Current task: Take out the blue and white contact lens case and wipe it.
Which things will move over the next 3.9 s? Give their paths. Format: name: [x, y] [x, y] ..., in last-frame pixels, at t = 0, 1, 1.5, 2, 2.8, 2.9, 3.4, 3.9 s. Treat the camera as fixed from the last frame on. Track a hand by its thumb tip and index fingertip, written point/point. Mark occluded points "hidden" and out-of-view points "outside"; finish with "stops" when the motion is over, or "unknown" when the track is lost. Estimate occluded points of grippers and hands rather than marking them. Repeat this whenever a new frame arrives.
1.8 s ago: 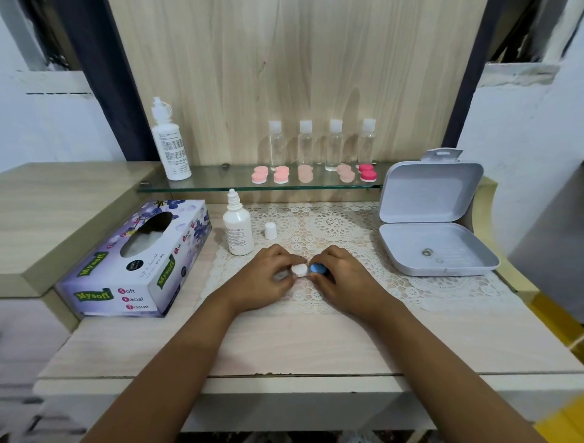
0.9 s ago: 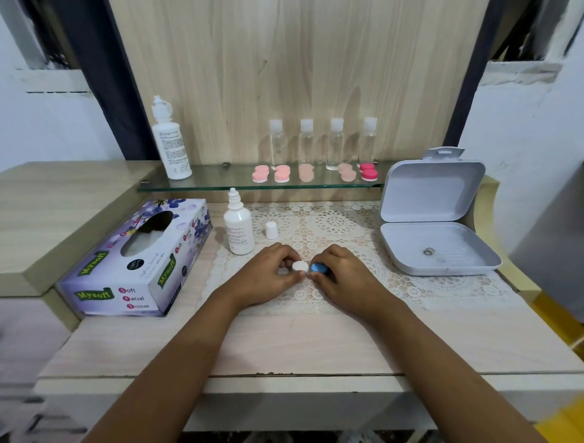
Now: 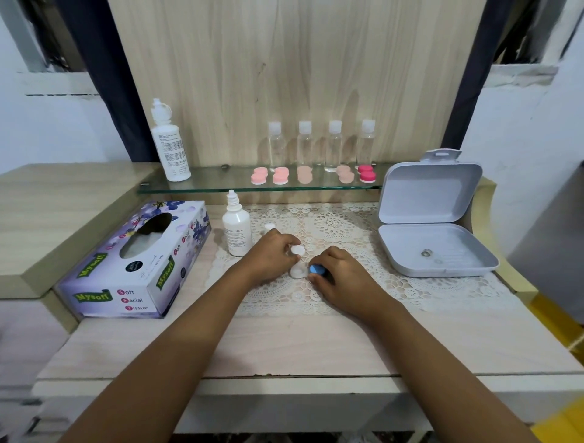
blue lens case cap: [317, 269] [316, 269] [316, 269] [317, 269] [317, 269] [317, 268] [324, 250] [321, 253]
left hand: [300, 252]/[301, 237] [305, 275]/[299, 268] stops
right hand: [310, 275]/[309, 270] [303, 274]/[314, 262] [312, 274]/[308, 266] [314, 272]/[307, 255] [304, 276]/[308, 248] [308, 274]/[308, 250] [322, 254]/[323, 251] [320, 253]/[321, 249]

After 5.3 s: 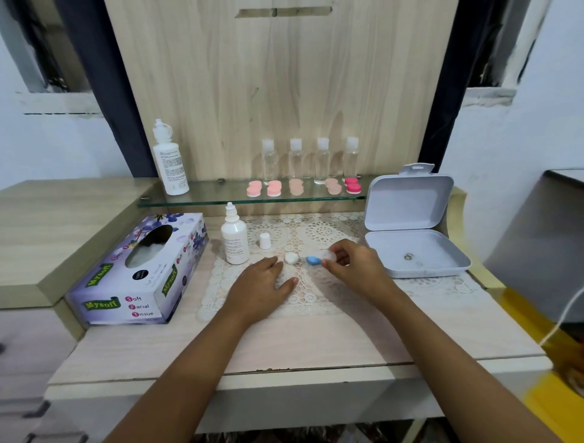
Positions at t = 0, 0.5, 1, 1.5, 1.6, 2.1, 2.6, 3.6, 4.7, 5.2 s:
translucent contact lens case base: [323, 256] [399, 238] [401, 238] [388, 231] [370, 231] [307, 270] [305, 275] stops
left hand: [296, 275]/[282, 255] [297, 275]/[283, 256] [297, 275]/[283, 256] [296, 275]/[283, 257] [296, 274]/[283, 257] [294, 274]/[283, 256] [280, 270]/[286, 259] [159, 243]/[168, 240] [156, 240]/[155, 246] [156, 226]/[162, 232]
right hand: [322, 259]/[328, 250] [395, 243]/[405, 231] [428, 269]/[408, 254] [393, 241]/[394, 226] [374, 240]/[379, 226] [314, 270]/[316, 259] [314, 278]/[314, 268] stops

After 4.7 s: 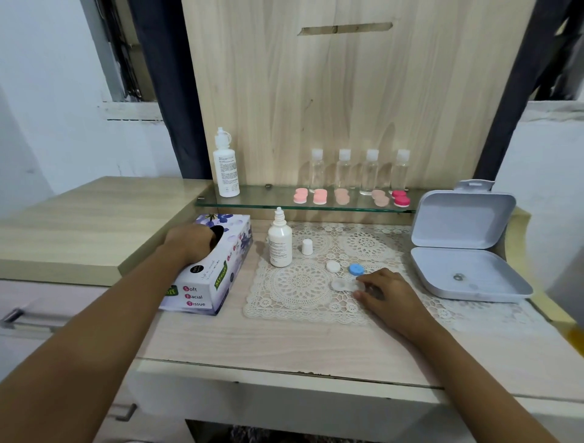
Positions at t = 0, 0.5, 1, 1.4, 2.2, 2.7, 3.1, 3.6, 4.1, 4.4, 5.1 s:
white tissue sheet: hidden [215, 235] [211, 238] [206, 226] [247, 236] [300, 297] [305, 300] [312, 295] [313, 296] [324, 286] [331, 286]
left hand: [208, 238]/[206, 243] [210, 225]/[214, 230] [221, 226]/[222, 223] [213, 202]/[211, 207] [276, 192]/[277, 198] [335, 260]/[336, 265] [326, 258]/[340, 268] [338, 274]/[337, 262] [342, 287]/[344, 284] [339, 288]/[343, 285] [338, 289]/[339, 285]

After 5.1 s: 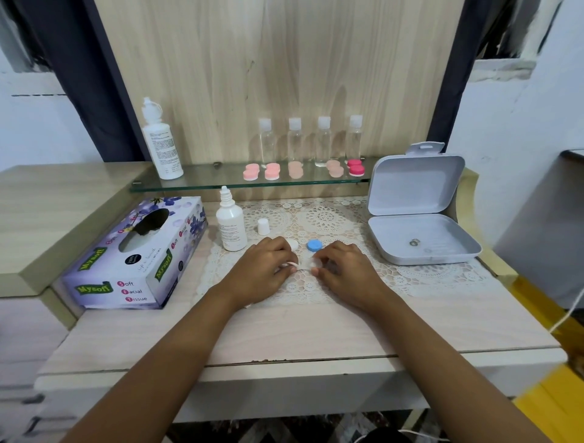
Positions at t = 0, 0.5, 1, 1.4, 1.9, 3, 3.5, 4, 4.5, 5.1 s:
white tissue sheet: [288, 266] [286, 267] [284, 264] [264, 275] [284, 272] [308, 257] [337, 249] [321, 259] [318, 265] [316, 265]
left hand: [296, 268]/[297, 264] [300, 264]/[301, 260] [296, 265]/[298, 264] [284, 246]/[292, 244] [304, 245]/[305, 238] [289, 237]/[298, 236] [302, 265]/[301, 253] stops
right hand: [311, 265]/[312, 259] [310, 265]/[311, 260] [310, 266]/[311, 259] [311, 266]/[311, 252] [303, 259]/[299, 249] [317, 245]/[316, 246] [331, 252]/[334, 248] [319, 257]/[311, 249] [307, 268]/[308, 265] [305, 264]/[312, 267]

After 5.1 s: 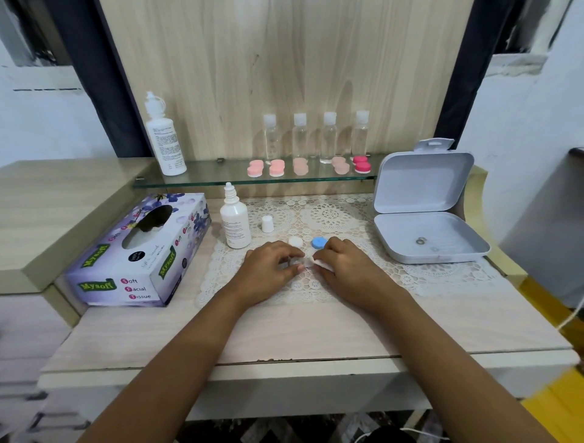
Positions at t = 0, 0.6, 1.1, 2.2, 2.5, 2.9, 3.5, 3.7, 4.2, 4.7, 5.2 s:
translucent contact lens case base: [307, 261] [306, 262] [306, 262] [306, 260] [305, 258] [307, 250] [307, 246] [310, 247] [305, 247] [304, 250] [303, 243]
white tissue sheet: [321, 263] [325, 263] [320, 262] [329, 250] [327, 254] [331, 246] [329, 247] [330, 246] [318, 256] stops
left hand: [304, 263]/[304, 252] [302, 264]/[305, 253] [302, 263]/[304, 252] [301, 261]/[304, 252] [295, 250]/[301, 254] [307, 261]/[306, 242] [307, 255]/[307, 242] [310, 261]/[307, 239] [308, 257]/[311, 246] [304, 261]/[314, 249] [303, 254]/[306, 240]
right hand: [311, 262]/[317, 266] [310, 266]/[312, 261] [308, 263]/[319, 264] [317, 250]/[319, 248] [311, 259]/[316, 252] [320, 246]/[323, 242] [320, 245]/[316, 237] [325, 238]/[321, 231] [311, 246]/[308, 241] [310, 252]/[303, 244] [320, 253]/[309, 246]

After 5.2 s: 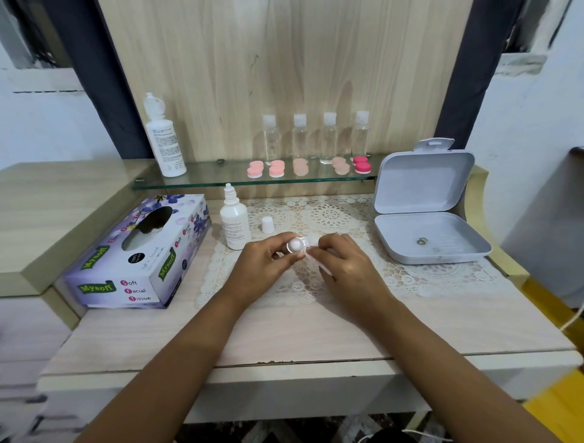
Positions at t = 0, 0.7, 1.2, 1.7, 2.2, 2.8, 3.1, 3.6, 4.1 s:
translucent contact lens case base: [303, 244] [302, 246] [305, 249] [304, 245] [306, 250] [308, 259] stops
white tissue sheet: [318, 261] [315, 264] [321, 260] [328, 259] [330, 271] [336, 260] [334, 259] [337, 260] [339, 259]
left hand: [303, 255]/[306, 241] [305, 255]/[307, 246] [308, 259]/[310, 247] [306, 257]/[309, 244] [304, 258]/[309, 240] [309, 264]/[302, 244] [302, 263]/[300, 252] [300, 263]/[299, 244] [297, 270]/[288, 239]
right hand: [320, 254]/[310, 247] [314, 254]/[307, 245] [321, 250]/[314, 244] [330, 251]/[321, 246] [319, 243]/[310, 243] [320, 261]/[313, 249] [320, 257]/[319, 243] [352, 267]/[339, 247] [345, 259]/[336, 261]

